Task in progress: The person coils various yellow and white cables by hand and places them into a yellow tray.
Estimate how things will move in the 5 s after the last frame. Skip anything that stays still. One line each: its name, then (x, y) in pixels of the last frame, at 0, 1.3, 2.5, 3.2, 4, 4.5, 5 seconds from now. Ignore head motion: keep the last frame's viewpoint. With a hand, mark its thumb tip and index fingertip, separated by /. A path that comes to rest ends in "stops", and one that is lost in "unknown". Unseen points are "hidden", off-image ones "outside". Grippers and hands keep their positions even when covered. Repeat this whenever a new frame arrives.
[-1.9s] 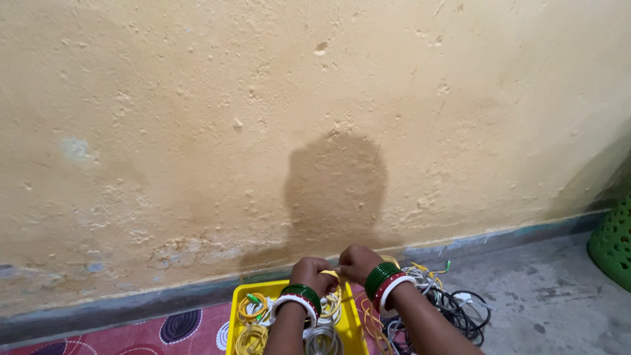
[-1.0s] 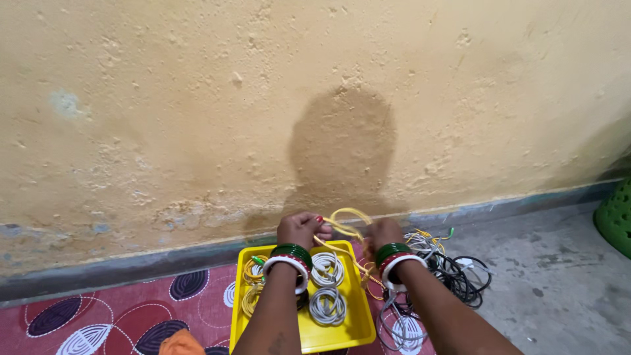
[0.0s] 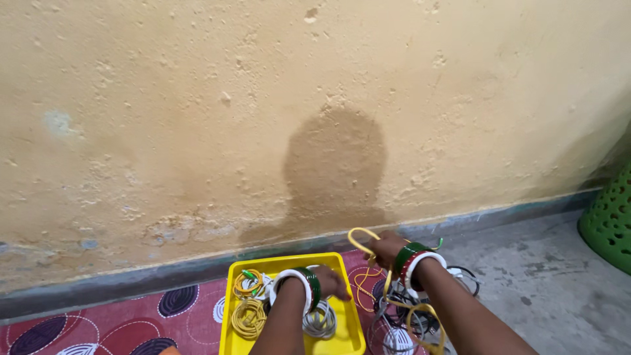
thick yellow ethernet cable: (388, 276) (358, 274) (358, 279) (364, 281) (380, 304) (366, 307) (359, 289)
left hand: (345, 291)/(339, 286) (334, 258)/(343, 261) (302, 255)/(306, 258) (323, 245)/(325, 249) (293, 253)/(295, 254) (347, 236)/(358, 239) (339, 248)/(336, 249)
right hand: (369, 246)/(368, 256) (361, 271)/(352, 263) (399, 230)/(403, 239) (424, 242)/(431, 245) (442, 257)/(449, 265) (402, 234)/(399, 239) (365, 233)/(368, 255)

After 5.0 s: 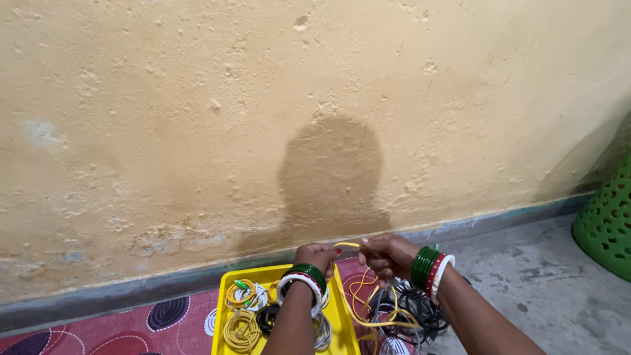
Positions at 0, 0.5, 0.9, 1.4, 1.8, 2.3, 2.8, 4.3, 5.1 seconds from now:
thick yellow ethernet cable: (357, 296) (335, 293) (351, 266) (350, 259) (345, 273) (343, 268) (328, 261) (334, 260) (324, 241)
left hand: (336, 254)/(333, 255) (330, 244)/(337, 252) (354, 257)/(354, 269) (360, 282)/(368, 279) (336, 269)/(334, 282) (332, 259)/(327, 269) (321, 238)/(320, 259) (332, 269)/(332, 275) (312, 239)/(310, 258)
right hand: (363, 239)/(366, 262) (340, 240)/(332, 254) (355, 208)/(347, 210) (341, 236)/(339, 230) (353, 264)/(363, 268) (356, 265)/(365, 281) (340, 243)/(339, 260) (344, 259)/(353, 265) (332, 217)/(322, 229)

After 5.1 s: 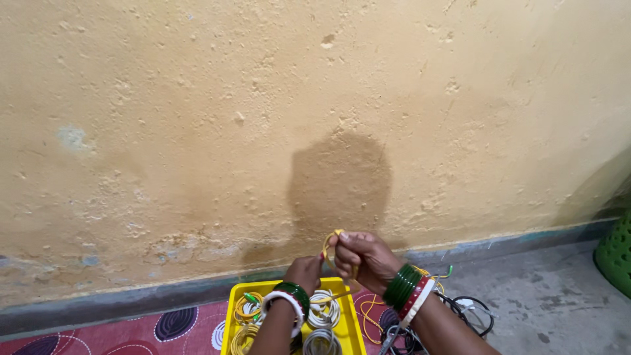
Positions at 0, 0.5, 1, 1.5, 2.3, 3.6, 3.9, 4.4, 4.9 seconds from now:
thick yellow ethernet cable: (335, 256) (370, 257) (358, 266) (342, 292) (320, 265) (342, 301) (353, 284) (348, 302) (355, 304)
left hand: (323, 253)/(320, 273) (349, 284)/(348, 281) (361, 301)/(361, 293) (337, 304)/(338, 300) (329, 288)/(326, 271) (332, 319)/(341, 314) (315, 293)/(324, 296) (352, 275)/(363, 262) (360, 264)/(357, 273)
right hand: (344, 233)/(333, 245) (374, 223)/(367, 231) (354, 271)/(362, 264) (353, 293)/(370, 294) (332, 244)/(319, 262) (346, 286)/(360, 295) (361, 276)/(367, 294) (347, 293)/(359, 298) (352, 282)/(351, 269)

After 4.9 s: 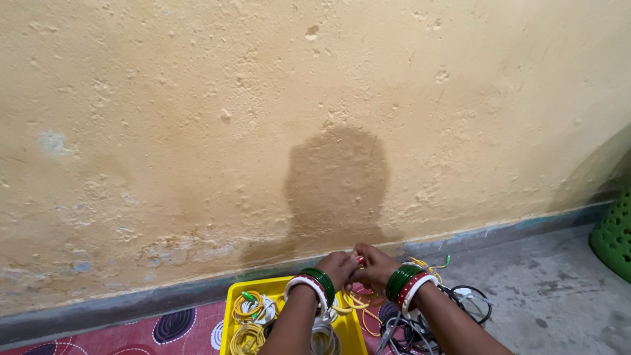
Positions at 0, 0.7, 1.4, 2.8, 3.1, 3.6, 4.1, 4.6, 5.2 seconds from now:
thick yellow ethernet cable: (352, 299) (351, 288) (321, 256) (326, 250) (328, 253) (321, 248) (299, 256) (311, 262) (313, 275)
left hand: (357, 259)/(354, 268) (349, 247)/(355, 269) (302, 229)/(303, 260) (315, 237)/(310, 252) (314, 238)/(307, 256) (310, 233)/(302, 241) (295, 248)/(290, 259) (306, 254)/(295, 262) (303, 261)/(304, 269)
right hand: (348, 278)/(348, 264) (348, 272)/(362, 259) (321, 277)/(321, 296) (331, 262)/(327, 263) (333, 278)/(326, 273) (334, 243)/(328, 227) (298, 254)/(298, 242) (316, 242)/(322, 237) (325, 259)/(334, 248)

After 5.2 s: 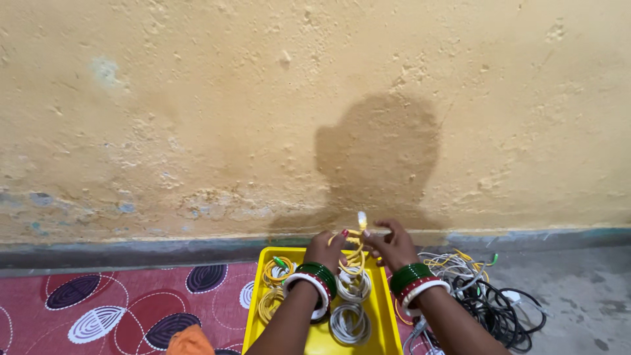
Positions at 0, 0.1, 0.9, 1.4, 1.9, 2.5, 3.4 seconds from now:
thick yellow ethernet cable: (353, 248) (347, 245) (336, 269) (304, 298) (287, 338) (284, 349) (286, 345)
left hand: (345, 232)/(345, 241) (337, 229)/(338, 243) (314, 240)/(322, 260) (298, 281)/(299, 287) (278, 311)/(265, 310) (274, 330)/(265, 321) (285, 308)/(279, 309)
right hand: (368, 235)/(378, 225) (366, 238)/(372, 228) (347, 260)/(344, 260) (319, 288)/(318, 294) (303, 329)/(305, 335) (297, 345)/(306, 343) (307, 337)/(312, 329)

